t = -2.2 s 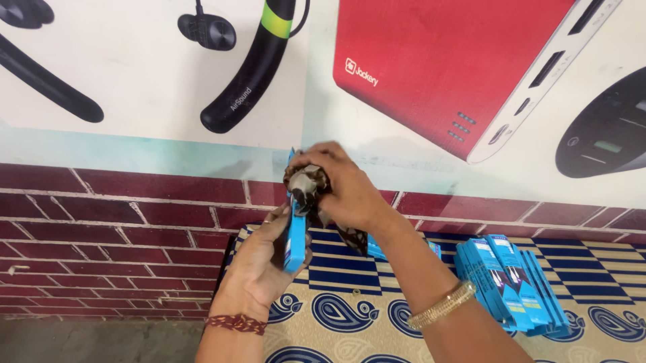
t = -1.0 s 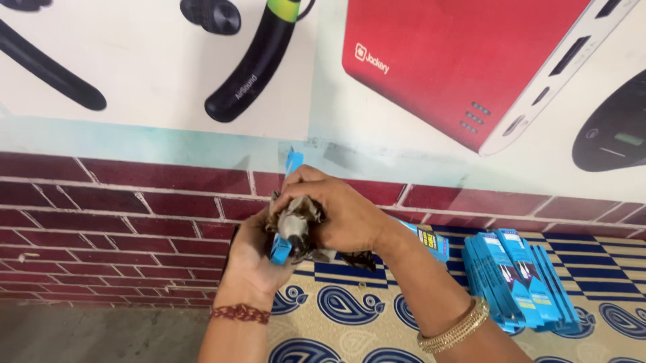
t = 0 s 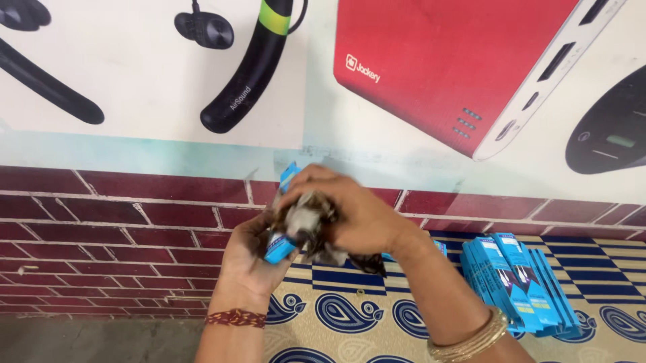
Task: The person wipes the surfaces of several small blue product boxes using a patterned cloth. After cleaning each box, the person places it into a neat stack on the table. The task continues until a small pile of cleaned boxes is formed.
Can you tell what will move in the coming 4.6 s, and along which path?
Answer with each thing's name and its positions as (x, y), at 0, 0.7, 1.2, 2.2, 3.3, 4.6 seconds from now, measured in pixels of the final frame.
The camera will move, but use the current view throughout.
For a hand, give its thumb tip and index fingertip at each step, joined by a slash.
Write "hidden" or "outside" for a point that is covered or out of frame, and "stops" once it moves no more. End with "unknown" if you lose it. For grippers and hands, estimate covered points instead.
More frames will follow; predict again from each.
blue USB cable box: (285, 215) (289, 224) (287, 224) (290, 216) (289, 226) (284, 229)
patterned cloth: (310, 222) (290, 214) (279, 228) (281, 239) (284, 254) (299, 200)
left hand: (270, 212)/(284, 205) (249, 198)/(289, 194) (239, 192)/(274, 193) (246, 201)/(290, 200) (245, 215)/(286, 216) (268, 208)/(286, 208)
right hand: (309, 240)/(275, 210) (305, 223)/(275, 192) (289, 234)/(265, 204) (299, 252)/(268, 231) (306, 263)/(268, 241) (310, 209)/(287, 176)

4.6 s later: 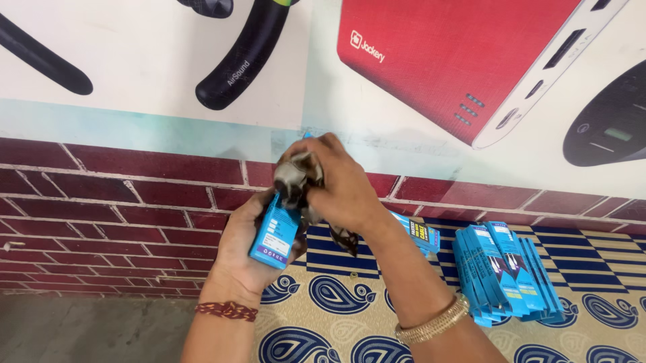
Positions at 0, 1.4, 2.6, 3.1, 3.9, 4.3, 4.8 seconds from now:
blue USB cable box: (283, 212) (278, 201) (282, 200) (279, 205) (265, 196) (282, 217) (272, 214)
patterned cloth: (300, 182) (285, 232) (287, 229) (279, 234) (282, 245) (301, 174) (293, 173)
left hand: (267, 190)/(285, 190) (267, 201)/(288, 199) (257, 197)/(276, 191) (256, 195)/(273, 191) (246, 181)/(265, 178) (269, 198)/(289, 187) (261, 188)/(285, 184)
right hand: (310, 191)/(288, 157) (308, 238)/(266, 228) (308, 234)/(278, 217) (303, 237)/(268, 225) (299, 251)/(254, 243) (320, 186)/(292, 157) (304, 186)/(284, 150)

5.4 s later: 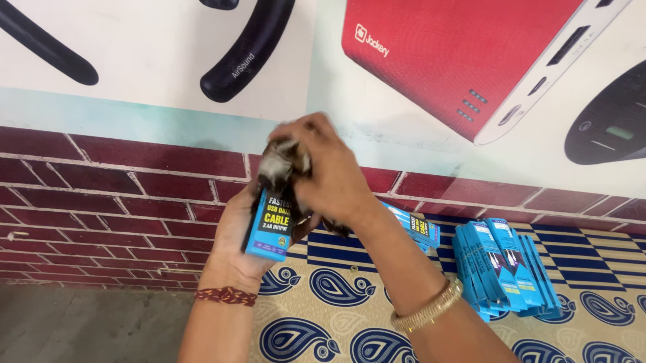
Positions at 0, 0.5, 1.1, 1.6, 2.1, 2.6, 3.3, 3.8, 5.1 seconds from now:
blue USB cable box: (277, 203) (273, 214) (284, 207) (277, 199) (278, 210) (284, 197) (286, 225) (279, 237) (289, 223)
patterned cloth: (285, 169) (289, 187) (296, 164) (299, 161) (292, 189) (281, 210) (319, 165) (311, 183) (340, 250)
left hand: (259, 179)/(283, 176) (268, 193)/(283, 167) (277, 187)/(286, 185) (270, 182)/(287, 166) (270, 184)/(291, 189) (248, 181)/(275, 175) (287, 193)/(288, 180) (293, 210)/(290, 174) (281, 185)/(283, 177)
right hand: (300, 178)/(274, 137) (306, 198)/(277, 169) (316, 173)/(282, 147) (291, 178)/(272, 147) (295, 202)/(271, 175) (305, 213)/(274, 195) (337, 172)/(310, 144) (323, 188)/(285, 157) (318, 207)/(315, 187)

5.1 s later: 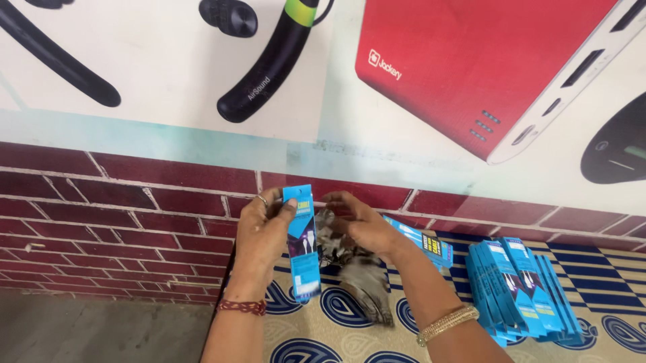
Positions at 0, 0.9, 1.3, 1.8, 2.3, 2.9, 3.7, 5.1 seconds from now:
blue USB cable box: (302, 242) (404, 214) (393, 228) (413, 226) stops
patterned cloth: (351, 267) (383, 276) (383, 276) (400, 304) (446, 296) (427, 301) stops
thin rubber band: hidden hidden hidden hidden hidden (372, 241) (377, 220) (374, 218)
left hand: (293, 202)/(294, 193) (368, 195)/(365, 189) (353, 209)/(352, 197) (373, 236)/(373, 226) (364, 269)/(368, 267) (370, 241)/(367, 239) (365, 224)/(367, 218) (355, 204)/(355, 196)
right hand: (330, 224)/(326, 203) (412, 238)/(405, 200) (402, 251)/(398, 208) (362, 257)/(362, 212) (402, 271)/(402, 252) (378, 245)/(374, 241) (385, 215)/(384, 220) (382, 219)/(380, 223)

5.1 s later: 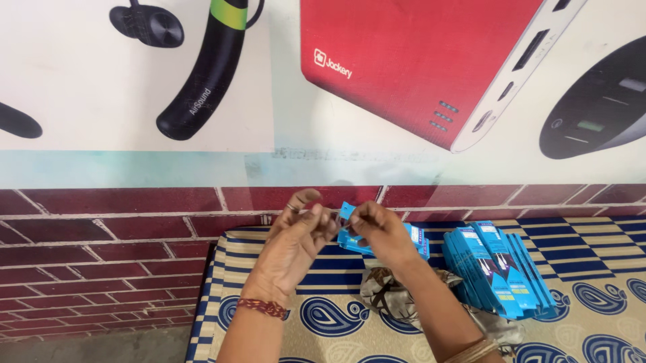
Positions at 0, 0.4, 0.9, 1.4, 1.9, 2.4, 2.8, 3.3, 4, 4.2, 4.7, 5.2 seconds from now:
blue USB cable box: (349, 212) (349, 212) (349, 212) (390, 223) (385, 237) (391, 241) (337, 247) (312, 264) (306, 262) (302, 270) (300, 267) (303, 255)
small stack of blue boxes: (382, 240) (382, 240) (382, 240) (396, 225) (395, 230) (402, 229) (352, 214) (305, 241) (298, 245) (296, 252) (295, 259) (299, 248)
thin rubber band: (341, 221) (336, 203) (419, 197) hidden hidden hidden (380, 190) (338, 215) (334, 218) (333, 226) (331, 221) (328, 219)
left hand: (319, 209)/(319, 201) (325, 196)/(323, 192) (362, 211)/(360, 203) (385, 230)/(380, 227) (388, 250)/(381, 237) (390, 258)/(380, 243) (346, 259)/(328, 205) (327, 268)/(303, 200) (322, 271)/(299, 200) (330, 277)/(302, 203) (325, 284)/(305, 218) (323, 264)/(290, 221)
right hand: (352, 218)/(351, 222) (358, 209)/(352, 218) (402, 202)/(407, 176) (411, 238)/(418, 223) (410, 251)/(413, 238) (414, 256)/(414, 234) (360, 228)/(354, 182) (317, 252)/(312, 192) (311, 267)/(308, 197) (304, 267)/(309, 197) (312, 221)/(310, 203) (304, 233)/(297, 208)

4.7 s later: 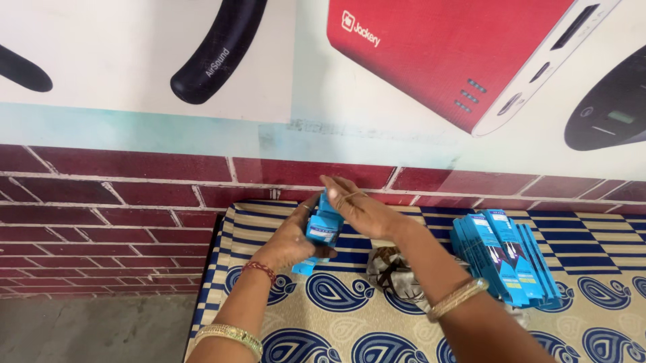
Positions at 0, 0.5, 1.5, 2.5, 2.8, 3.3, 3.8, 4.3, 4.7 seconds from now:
blue USB cable box: (316, 240) (319, 228) (319, 210) (310, 225) stops
small stack of blue boxes: (323, 227) (325, 216) (328, 206) (323, 223) (325, 223) stops
thin rubber band: (348, 197) (345, 194) (342, 183) (348, 196) (351, 196) (357, 197) (363, 198) stops
left hand: (337, 259)/(320, 193) (335, 240)/(303, 195) (338, 226)/(316, 189) (332, 238)/(324, 199) (329, 254)/(314, 194) (324, 249)/(314, 218) (330, 242)/(317, 206) stops
right hand: (331, 194)/(326, 178) (321, 207)/(314, 181) (315, 198)/(330, 177) (320, 234)/(319, 193) (325, 233)/(321, 193) (330, 235)/(325, 197) (335, 238)/(332, 181) (343, 239)/(337, 179) (334, 238)/(332, 186)

